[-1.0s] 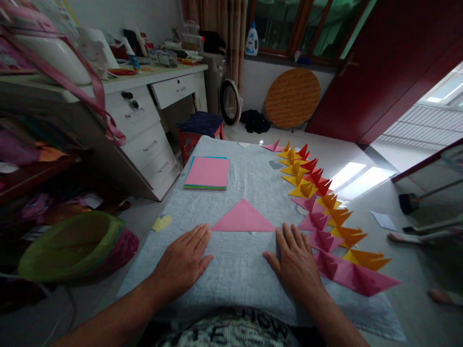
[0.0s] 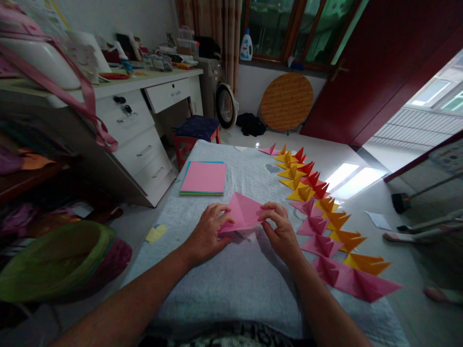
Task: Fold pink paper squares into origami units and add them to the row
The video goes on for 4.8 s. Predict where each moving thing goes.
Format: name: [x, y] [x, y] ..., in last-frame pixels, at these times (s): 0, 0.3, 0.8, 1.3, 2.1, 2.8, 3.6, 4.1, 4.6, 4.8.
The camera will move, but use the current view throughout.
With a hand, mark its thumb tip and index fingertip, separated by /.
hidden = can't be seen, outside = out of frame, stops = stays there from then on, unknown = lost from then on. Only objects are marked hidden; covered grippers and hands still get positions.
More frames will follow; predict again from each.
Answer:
pink origami paper sheet: [242, 214] [245, 215] [244, 217] [244, 213] [244, 216] [244, 224] [245, 224] [245, 229] [244, 229] [249, 229]
left hand: [232, 236]/[234, 223] [225, 229]/[230, 231] [225, 230]/[235, 229] [230, 232]/[237, 228] [233, 232]/[237, 230] [231, 239]/[234, 236] [228, 226]/[231, 207] [225, 230]/[234, 223] [231, 231]/[236, 220] [232, 227]/[232, 201]
right hand: [265, 221]/[259, 222] [268, 220]/[260, 221] [263, 229]/[253, 225] [265, 233]/[256, 217] [263, 232]/[256, 232] [266, 237]/[257, 234] [261, 225]/[261, 218] [262, 228]/[263, 216] [262, 231]/[261, 219] [264, 228]/[268, 208]

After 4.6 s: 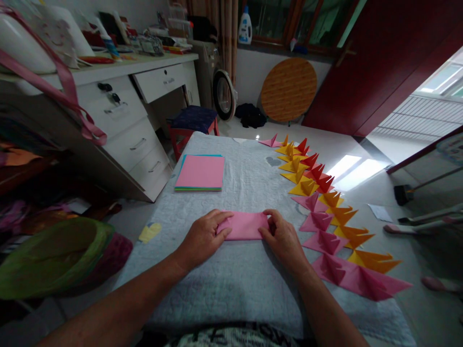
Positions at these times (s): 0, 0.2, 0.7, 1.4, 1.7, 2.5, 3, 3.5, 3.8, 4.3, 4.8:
pink origami paper sheet: [244, 226] [249, 226] [250, 234] [250, 229] [249, 217] [245, 210] stops
left hand: [229, 228]/[235, 217] [230, 225]/[230, 197] [227, 245]/[233, 243] [223, 231]/[235, 224] [219, 226]/[232, 219] [232, 227]/[234, 226] [231, 228]/[235, 227] [231, 215]/[235, 211] [226, 215]/[233, 195] [224, 215]/[232, 208] [225, 213]/[231, 207]
right hand: [262, 228]/[261, 215] [264, 225]/[269, 203] [273, 230]/[268, 234] [270, 232]/[262, 227] [278, 230]/[266, 223] [265, 223]/[255, 219] [263, 223]/[254, 223] [267, 213]/[262, 216] [265, 213]/[269, 203] [266, 214]/[268, 206] [266, 213]/[268, 208]

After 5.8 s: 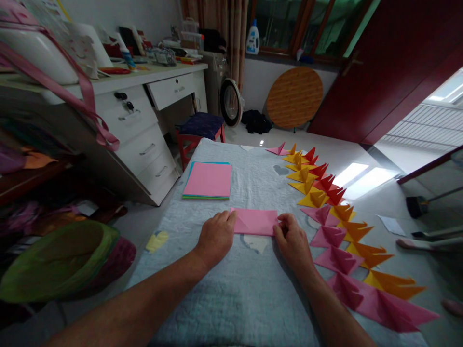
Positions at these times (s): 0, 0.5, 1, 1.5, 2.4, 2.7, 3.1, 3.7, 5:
left hand: [228, 223]/[235, 214] [228, 223]/[234, 213] [242, 230]/[248, 226] [259, 262]/[258, 229] [239, 269]/[245, 231] [235, 261]/[238, 235] [233, 259]/[234, 236] [229, 257]/[227, 236] [247, 226]/[245, 229]
right hand: [276, 225]/[277, 221] [275, 226]/[277, 221] [277, 227]/[279, 221] [277, 227]/[278, 221] [251, 247]/[247, 235] [240, 259]/[240, 234] [252, 257]/[253, 236] [272, 256]/[278, 237] [277, 226]/[272, 216]

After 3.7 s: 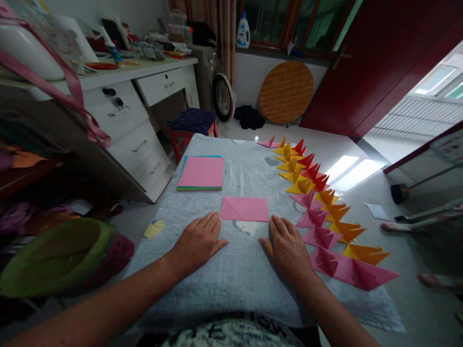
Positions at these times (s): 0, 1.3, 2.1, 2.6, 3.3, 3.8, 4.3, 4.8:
left hand: [223, 240]/[221, 222] [238, 210]/[236, 213] [242, 221]/[242, 218] [230, 222]/[233, 222] [234, 212]/[234, 204] [227, 212]/[231, 196] [223, 211]/[228, 199] [223, 213]/[231, 207]
right hand: [262, 237]/[268, 221] [265, 209]/[260, 200] [264, 215]/[245, 206] [263, 229]/[255, 224] [260, 211]/[261, 216] [261, 211]/[260, 203] stops

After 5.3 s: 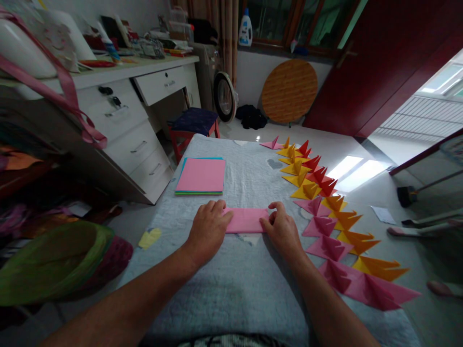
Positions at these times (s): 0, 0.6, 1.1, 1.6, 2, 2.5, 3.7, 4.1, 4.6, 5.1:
left hand: [228, 220]/[230, 218] [239, 233]/[244, 224] [241, 236]/[245, 225] [242, 233]/[251, 225] [241, 234]/[250, 227] [242, 236]/[248, 231] [244, 233]/[251, 228] [245, 235]/[251, 230] [248, 242]/[255, 231] [236, 255]/[237, 220]
right hand: [264, 219]/[267, 210] [266, 219]/[265, 216] [267, 220]/[263, 220] stops

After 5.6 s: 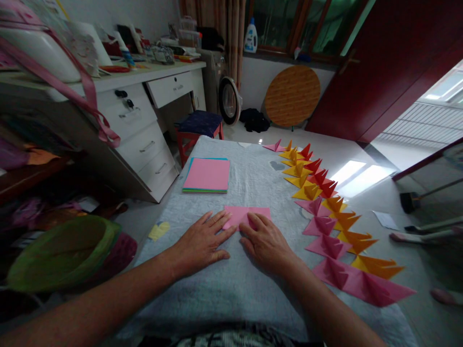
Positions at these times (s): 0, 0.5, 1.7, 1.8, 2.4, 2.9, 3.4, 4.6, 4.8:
pink origami paper sheet: [245, 216] [246, 217] [247, 219] [247, 219] [250, 216] [254, 203] [247, 203] [245, 209] [245, 210]
left hand: [229, 255]/[237, 228] [223, 257]/[227, 232] [220, 242]/[221, 233] [223, 234]/[222, 222] [244, 231]/[240, 194] [241, 218]/[242, 215] [235, 216]/[240, 219] [231, 224]/[241, 230] [237, 231]/[239, 232]
right hand: [243, 239]/[241, 229] [233, 254]/[230, 228] [269, 241]/[278, 232] [269, 233]/[274, 229] [268, 213]/[266, 213] [279, 207]/[276, 207] [269, 217]/[260, 211] [268, 224]/[258, 214] [265, 226]/[258, 224]

